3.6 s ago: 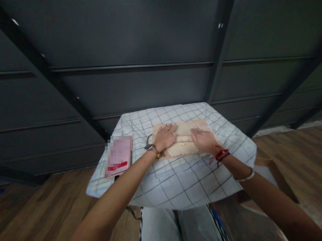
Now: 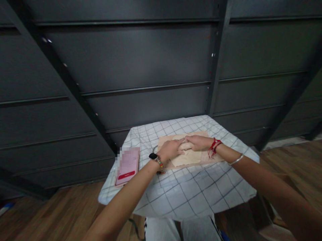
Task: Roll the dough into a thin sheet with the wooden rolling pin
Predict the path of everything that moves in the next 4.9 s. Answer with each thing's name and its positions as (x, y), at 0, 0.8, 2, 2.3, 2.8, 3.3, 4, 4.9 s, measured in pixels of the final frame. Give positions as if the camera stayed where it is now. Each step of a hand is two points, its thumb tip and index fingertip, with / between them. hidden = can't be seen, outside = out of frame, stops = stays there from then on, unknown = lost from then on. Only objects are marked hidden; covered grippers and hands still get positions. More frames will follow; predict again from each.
wooden rolling pin: (186, 146) (184, 144) (185, 150) (186, 150) (184, 145) (185, 150) (183, 147) (189, 160)
left hand: (184, 153)/(185, 141) (180, 139)/(181, 136) (179, 143)/(179, 137) (179, 143)/(178, 137) (177, 143)/(176, 140) (177, 146)/(175, 143) (176, 148)/(174, 146) (180, 160)/(176, 151)
right hand: (193, 147)/(185, 144) (189, 150)/(186, 144) (189, 143)/(184, 140) (188, 143)/(184, 140) (189, 143)/(185, 140) (189, 147)/(186, 144) (191, 152)/(188, 148) (197, 161)/(195, 156)

